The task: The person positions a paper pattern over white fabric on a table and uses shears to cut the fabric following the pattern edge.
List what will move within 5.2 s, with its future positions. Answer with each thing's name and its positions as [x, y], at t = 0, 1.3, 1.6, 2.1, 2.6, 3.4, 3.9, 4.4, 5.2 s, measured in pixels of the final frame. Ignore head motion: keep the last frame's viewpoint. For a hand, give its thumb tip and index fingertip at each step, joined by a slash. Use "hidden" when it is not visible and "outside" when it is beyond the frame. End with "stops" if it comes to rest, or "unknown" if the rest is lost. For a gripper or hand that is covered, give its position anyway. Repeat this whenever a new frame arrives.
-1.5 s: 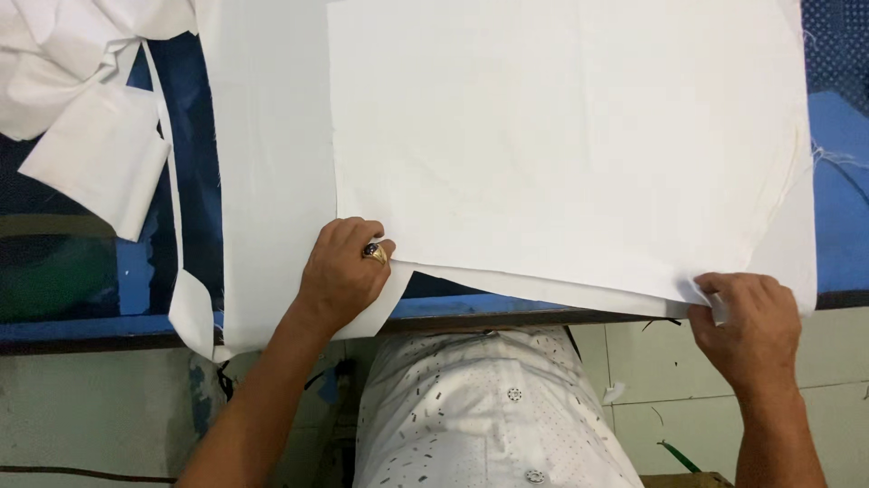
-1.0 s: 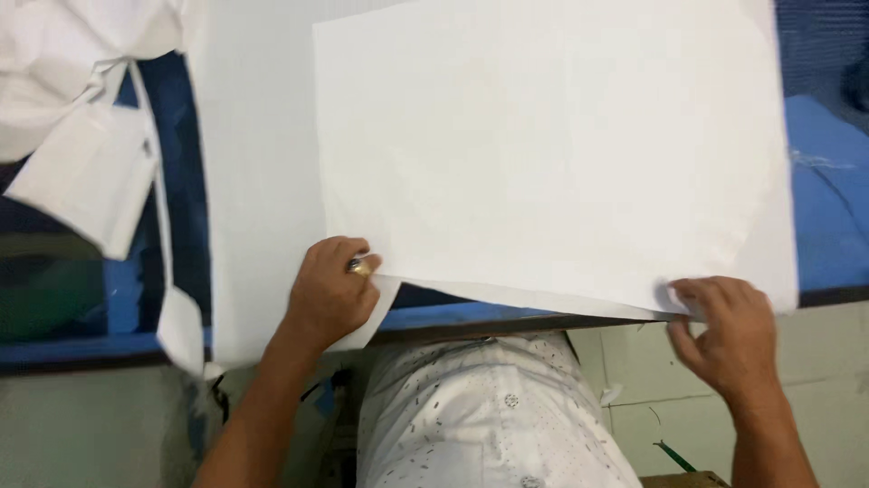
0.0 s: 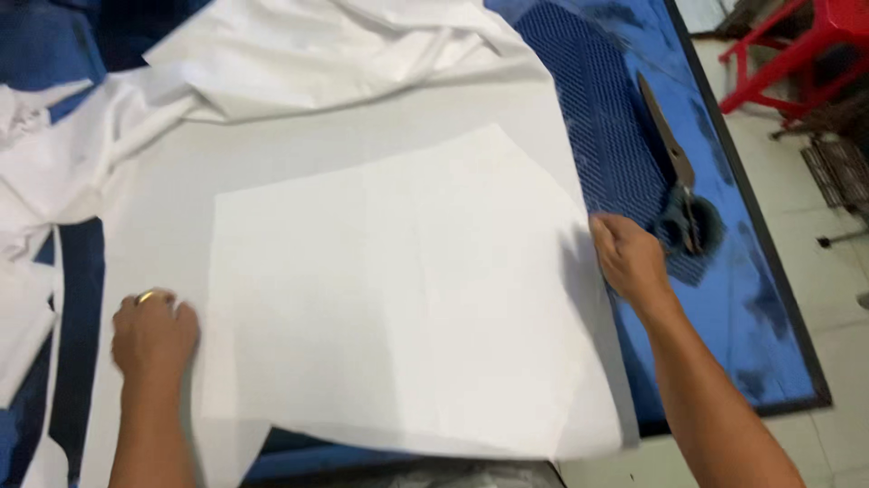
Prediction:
large white fabric sheet: [360, 217] [352, 189] stops
left hand: [177, 309]/[171, 300] [197, 226]/[178, 199] [215, 331]/[174, 299] [488, 336]/[484, 320] [506, 269]/[498, 254] [483, 169]/[476, 149] [384, 276]/[378, 257] [380, 292]/[384, 277] [291, 375]/[285, 367]
right hand: [598, 225]/[594, 226] [578, 162]/[580, 151] [618, 322]/[629, 294] [576, 401]/[568, 394] [581, 398]/[571, 385] [577, 408]/[571, 380] [581, 382]/[578, 364] [581, 368]/[575, 360] [451, 384]/[456, 381]

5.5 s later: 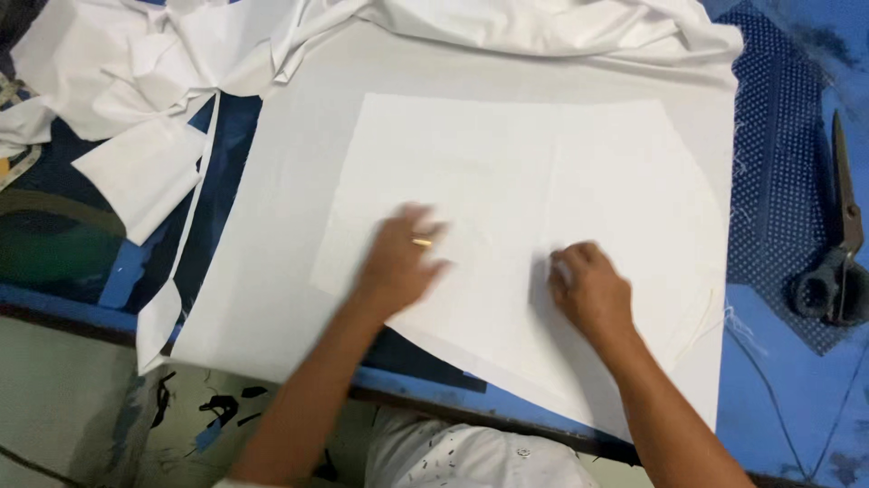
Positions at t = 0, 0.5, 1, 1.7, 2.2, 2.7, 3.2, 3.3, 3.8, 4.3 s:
white sleeve-shaped pattern piece: [527, 233] [527, 233] [527, 233] [527, 233] [527, 233] [527, 233] [527, 233] [527, 233] [527, 233] [509, 218]
left hand: [434, 252]/[430, 223] [378, 212]/[367, 167] [417, 153]/[410, 119] [256, 285]/[249, 273] [283, 367]/[272, 374] [277, 299]/[271, 289] [311, 283]/[310, 271] [330, 270]/[332, 255] [389, 176]/[394, 167] [366, 178]/[362, 159]
right hand: [554, 280]/[553, 264] [658, 244]/[657, 234] [593, 143]/[585, 128] [602, 213]/[606, 197] [586, 381]/[578, 384] [455, 306]/[458, 287] [537, 351]/[546, 342] [542, 353]/[552, 343] [523, 353]/[519, 340] [613, 388]/[618, 376]

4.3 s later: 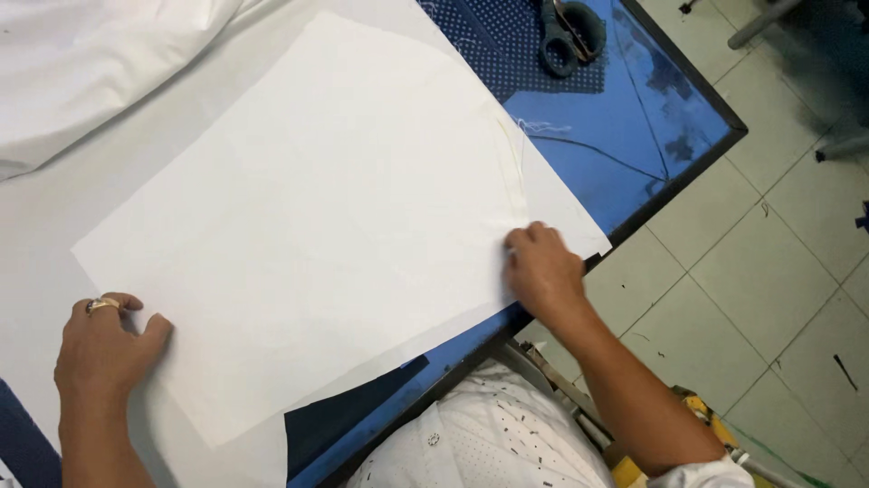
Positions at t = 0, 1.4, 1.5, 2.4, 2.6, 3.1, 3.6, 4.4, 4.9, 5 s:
white sleeve-shaped pattern piece: [312, 224] [313, 229] [313, 234] [322, 244] [313, 234] [294, 224] [289, 233] [322, 222] stops
left hand: [158, 319]/[139, 306] [162, 256]/[157, 246] [140, 268]/[138, 267] [85, 266]/[73, 260] [82, 261]/[69, 258] [68, 250]/[43, 237] [76, 252]/[51, 236] [90, 322]/[93, 306] [261, 412]/[210, 406] [256, 420]/[205, 414]
right hand: [507, 264]/[504, 250] [426, 163]/[409, 144] [438, 118]/[431, 117] [330, 33]/[337, 10] [333, 35]/[336, 22] [318, 30]/outside [317, 29]/outside [339, 53]/[328, 50] [160, 284]/[139, 282] [150, 292]/[131, 289]

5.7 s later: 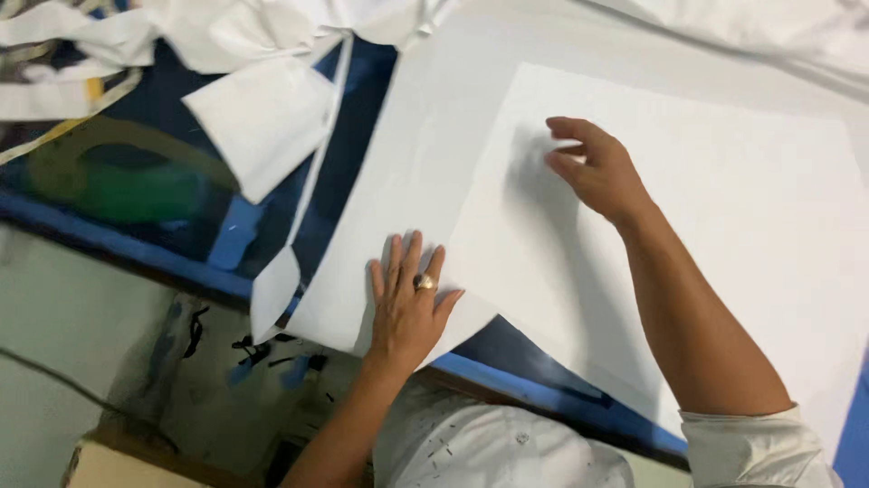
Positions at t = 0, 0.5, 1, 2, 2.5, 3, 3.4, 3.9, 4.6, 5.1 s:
large white fabric sheet: [618, 163] [618, 163] [618, 163] [618, 163] [618, 163] [618, 163] [618, 163] [665, 61] [614, 186] [618, 197]
left hand: [462, 292]/[439, 248] [536, 277]/[537, 223] [581, 293]/[590, 236] [483, 252]/[471, 198] [338, 198]/[325, 178] outside outside outside [422, 141]/[407, 144] [458, 162]/[444, 166]
right hand: [549, 162]/[551, 120] [790, 290]/[794, 276] [694, 382]/[698, 368] [727, 385]/[728, 378] [760, 368]/[757, 362] outside outside outside [867, 299]/[856, 302] [839, 280]/[849, 298]

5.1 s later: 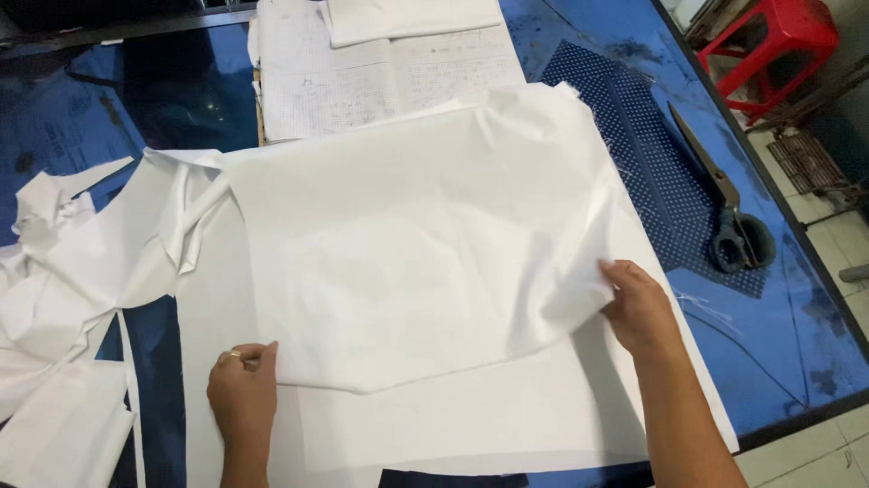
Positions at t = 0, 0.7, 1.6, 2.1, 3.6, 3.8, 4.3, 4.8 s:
large white fabric sheet: [428, 285] [432, 291] [414, 190] [399, 157] [411, 189] [418, 186] [411, 188] [412, 190]
left hand: [273, 348]/[266, 356] [285, 355]/[248, 353] [194, 76]/[195, 94] outside [248, 190]/[223, 181] [248, 187]/[225, 182] [251, 194]/[222, 175] [250, 200]/[226, 182]
right hand: [590, 266]/[604, 276] [640, 273]/[618, 255] [622, 23]/[619, 35] outside [566, 136]/[584, 116] [598, 123]/[595, 108] [572, 135]/[563, 129] [570, 139]/[564, 131]

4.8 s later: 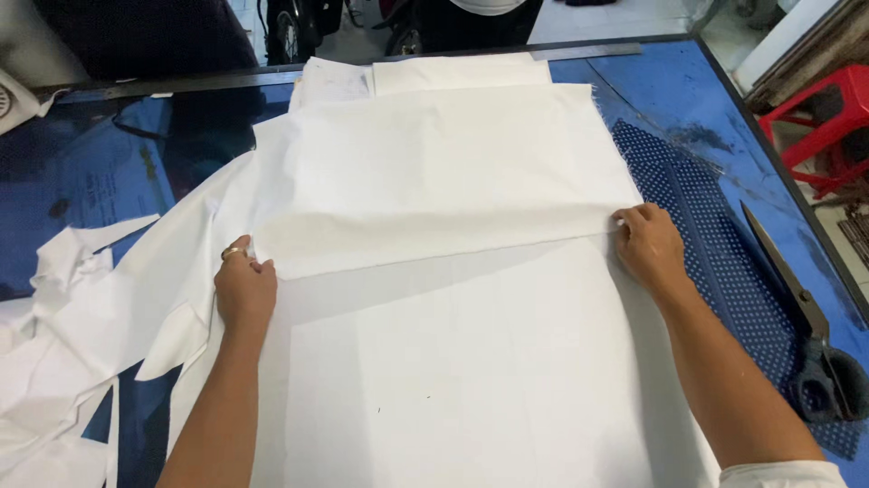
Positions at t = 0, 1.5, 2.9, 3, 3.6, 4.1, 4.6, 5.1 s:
large white fabric sheet: [441, 264] [444, 300] [444, 300] [445, 274] [445, 255] [435, 262] [420, 283] [420, 283]
left hand: [268, 266]/[247, 245] outside [386, 295]/[383, 284] [378, 270]/[371, 265] [341, 196]/[336, 200] [366, 236]/[340, 178] [256, 484]/[255, 471] outside
right hand: [624, 224]/[617, 214] outside [621, 272]/[605, 260] [624, 254]/[609, 248] [595, 223]/[586, 209] [621, 182]/[628, 138] [744, 397]/[724, 369] outside

